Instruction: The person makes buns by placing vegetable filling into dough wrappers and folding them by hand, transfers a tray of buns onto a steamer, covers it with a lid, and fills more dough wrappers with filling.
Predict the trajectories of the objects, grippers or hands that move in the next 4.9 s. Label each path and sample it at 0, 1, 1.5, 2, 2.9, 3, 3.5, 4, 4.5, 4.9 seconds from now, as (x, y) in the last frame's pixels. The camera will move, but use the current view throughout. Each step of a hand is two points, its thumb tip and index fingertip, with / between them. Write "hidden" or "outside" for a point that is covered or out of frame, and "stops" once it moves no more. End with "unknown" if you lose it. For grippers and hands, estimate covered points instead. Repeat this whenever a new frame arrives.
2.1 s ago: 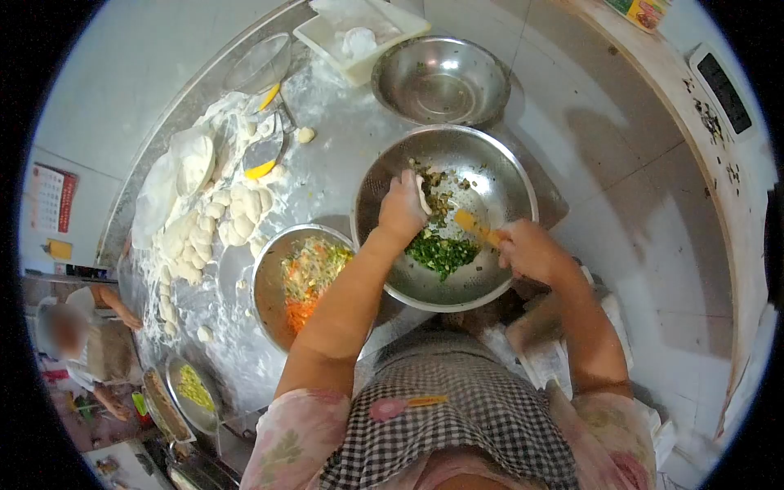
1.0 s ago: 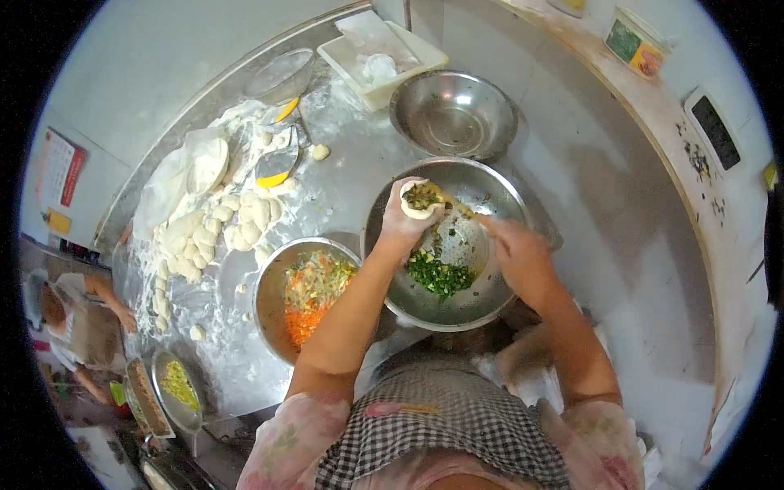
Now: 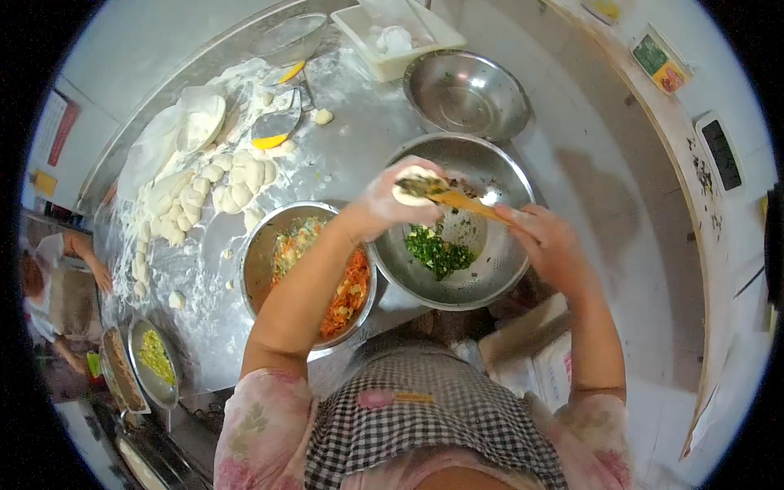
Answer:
wooden filling spatula: (472, 205) (471, 170) (471, 170) (471, 170) (471, 170) (471, 170) (471, 170) (492, 188) (418, 199) (426, 193)
bun with brown vegetable filling: (418, 186) (363, 245) (335, 259) (337, 253) (353, 225) (350, 219) (357, 171) (373, 187) (403, 191) (405, 191)
left hand: (437, 216)/(440, 176) (377, 263)/(377, 228) (348, 272)/(349, 240) (352, 268)/(352, 237) (372, 249)/(365, 208) (374, 243)/(367, 199) (373, 199)/(376, 148) (385, 214)/(391, 163) (421, 222)/(430, 177) (412, 207)/(411, 178)
right hand: (516, 236)/(498, 213) (482, 232)/(469, 216) (444, 209)/(438, 205) (406, 239)/(407, 210) (371, 233)/(359, 209) (368, 229)/(356, 203) (454, 194)/(450, 183) (522, 207)/(515, 192) (478, 228)/(452, 197) (472, 232)/(459, 209)

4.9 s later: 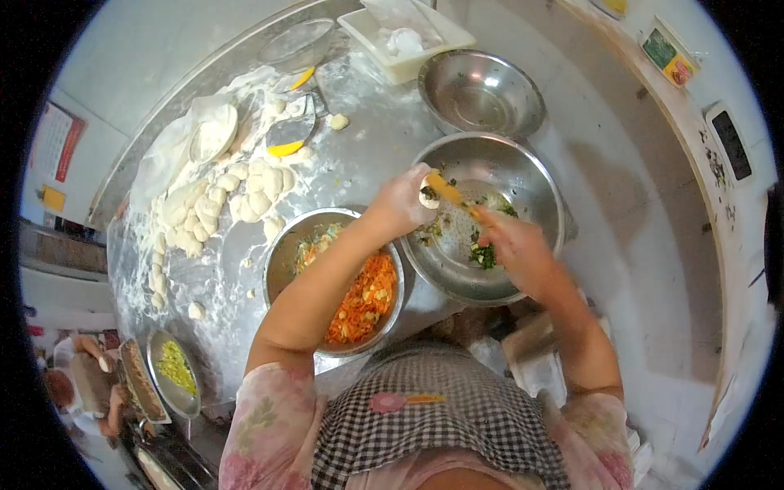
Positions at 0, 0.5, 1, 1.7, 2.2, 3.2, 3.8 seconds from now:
wooden filling spatula: (453, 196) (470, 196) (523, 254) stops
bun with brown vegetable filling: (429, 194) (415, 184) (439, 211) (441, 240) (417, 236) (365, 241) (480, 332)
left hand: (436, 210)/(434, 181) (436, 198)/(427, 173) (454, 216)/(443, 175) (458, 275)/(453, 194) (436, 245)/(442, 220) (323, 215)/(356, 207) (485, 286)/(509, 303)
right hand: (498, 233)/(484, 210) (503, 233)/(492, 216) (463, 232)/(462, 210) (465, 238)/(460, 217) (425, 248)/(423, 235) (372, 263)/(380, 247) (502, 344)/(500, 330)

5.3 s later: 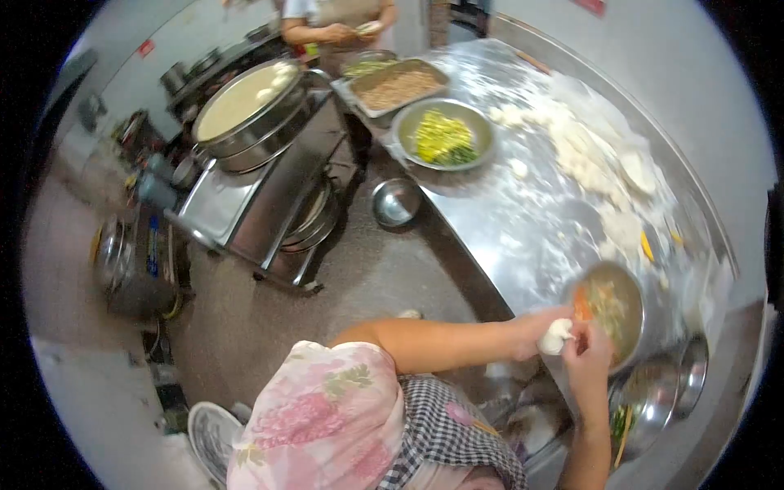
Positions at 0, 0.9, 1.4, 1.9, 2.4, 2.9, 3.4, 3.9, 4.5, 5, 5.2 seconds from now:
wooden filling spatula: (624, 435) (624, 435) (624, 435) (624, 435) (624, 435) (624, 435) (624, 435) (624, 435) (624, 435) (624, 435) (632, 421)
bun with brown vegetable filling: (557, 336) (237, 113) (242, 109) (242, 109) (242, 109) (242, 109) (242, 109) (242, 109) (242, 109) hidden hidden
left hand: (573, 311)/(578, 323) (225, 169)/(245, 166) (273, 134)/(290, 136) (399, 155)/(415, 168) (380, 165)/(394, 174) (338, 155)/(348, 160) (270, 170)/(282, 171) (247, 189)/(257, 189) (333, 151)/(342, 158) (533, 260)/(534, 274) (562, 284)/(559, 296)
right hand: (572, 342)/(577, 337) (236, 111)/(234, 104) (332, 156)/(338, 159) (506, 241)/(507, 242) (489, 151)/(491, 150) (482, 143)/(483, 144) (279, 72)/(284, 71) (259, 84)/(262, 85) (419, 195)/(430, 192) (594, 425)/(599, 424) (632, 437)/(636, 436)

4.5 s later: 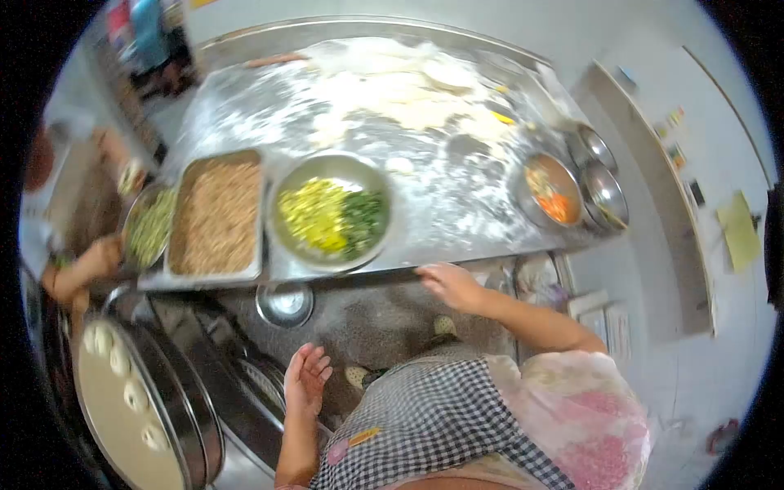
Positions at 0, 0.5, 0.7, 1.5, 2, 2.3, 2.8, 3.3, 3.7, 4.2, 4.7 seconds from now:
wooden filling spatula: (610, 217) (610, 217) (614, 211) (621, 216) (599, 190) (600, 211) (611, 197) (613, 200) (596, 186) (586, 195) (573, 202)
dough wrapper for green filling: hidden hidden hidden hidden hidden hidden hidden (471, 126) (468, 147) (463, 178) (457, 212)
left hand: (300, 354)/(312, 347) (523, 223)/(524, 227) (541, 213)/(542, 219) (581, 173)/(579, 182) (593, 176)/(586, 169) (564, 165)/(557, 160) (470, 160)/(462, 142) (469, 131)/(468, 124) (487, 200)/(480, 179) (498, 211)/(475, 192) (465, 191)/(440, 183)
right hand: (427, 284)/(421, 272) (613, 240)/(613, 235) (629, 218)/(629, 215) (626, 223)/(629, 220) (622, 191)/(619, 187) (626, 211)/(617, 205) (624, 205)/(620, 202) (623, 202)/(618, 203) (611, 192)/(605, 190) (605, 206)/(601, 206) (597, 209)/(590, 206)

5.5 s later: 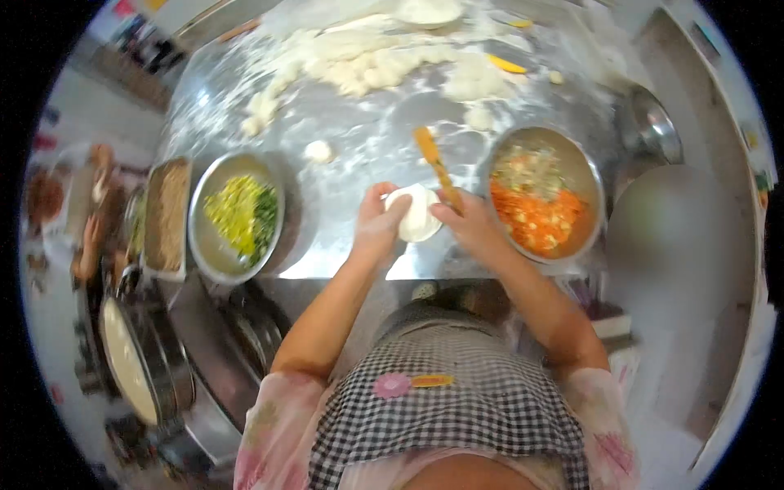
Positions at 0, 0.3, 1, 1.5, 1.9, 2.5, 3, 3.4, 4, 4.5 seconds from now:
wooden filling spatula: (436, 165) (495, 168) (660, 238) (664, 238) (655, 217) (661, 221) (666, 245) (658, 222) (671, 220) (671, 226)
dough wrapper for green filling: (415, 213) (467, 227) (644, 195) (645, 181) (654, 176) (634, 190) (638, 195) (641, 195) stops
left hand: (397, 194)/(398, 192) (490, 229)/(491, 213) (653, 203)/(649, 187) (656, 195)/(650, 176) (663, 194)/(659, 178) (632, 194)/(629, 184) (634, 198)/(638, 180) (637, 200)/(642, 180) stops
right hand: (435, 210)/(438, 206) (510, 204)/(513, 205) (673, 257)/(668, 254) (679, 248)/(677, 252) (665, 240)/(663, 240) (659, 236)/(656, 238) (666, 263)/(663, 264) (662, 245)/(658, 243) (667, 235)/(663, 231) (667, 240)/(663, 236)

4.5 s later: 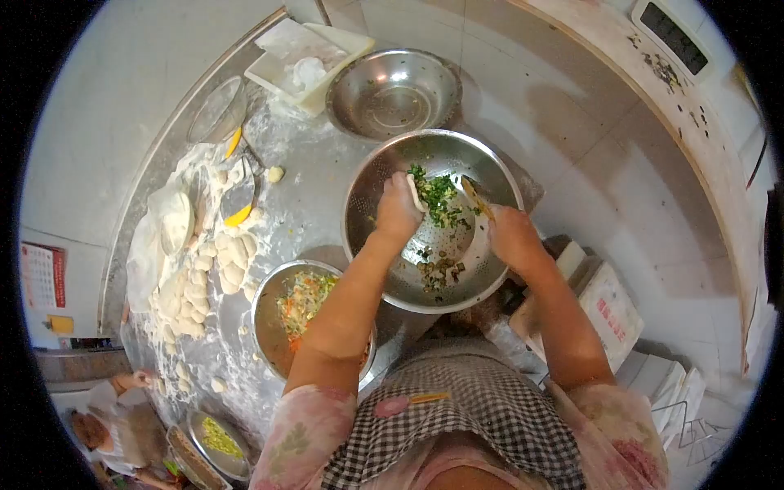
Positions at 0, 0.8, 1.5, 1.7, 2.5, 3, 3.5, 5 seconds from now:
wooden filling spatula: (477, 198) (433, 223) (449, 179) (424, 211) (415, 203) (461, 154) (417, 169) (313, 354)
dough wrapper for green filling: (415, 194) (417, 202) (405, 189) (407, 191) (400, 187) (416, 198) (410, 220) (226, 382)
left hand: (419, 203)/(405, 178) (420, 210)/(405, 181) (410, 198)/(392, 173) (412, 200)/(394, 175) (414, 189)/(389, 166) (440, 212)/(419, 166) (444, 259)/(429, 196) (236, 382)/(228, 365)
right hand: (481, 225)/(477, 220) (453, 242)/(449, 238) (467, 204)/(459, 199) (440, 223)/(433, 216) (446, 245)/(442, 222) (458, 211)/(451, 193) (478, 213)/(452, 184) (338, 381)/(334, 363)

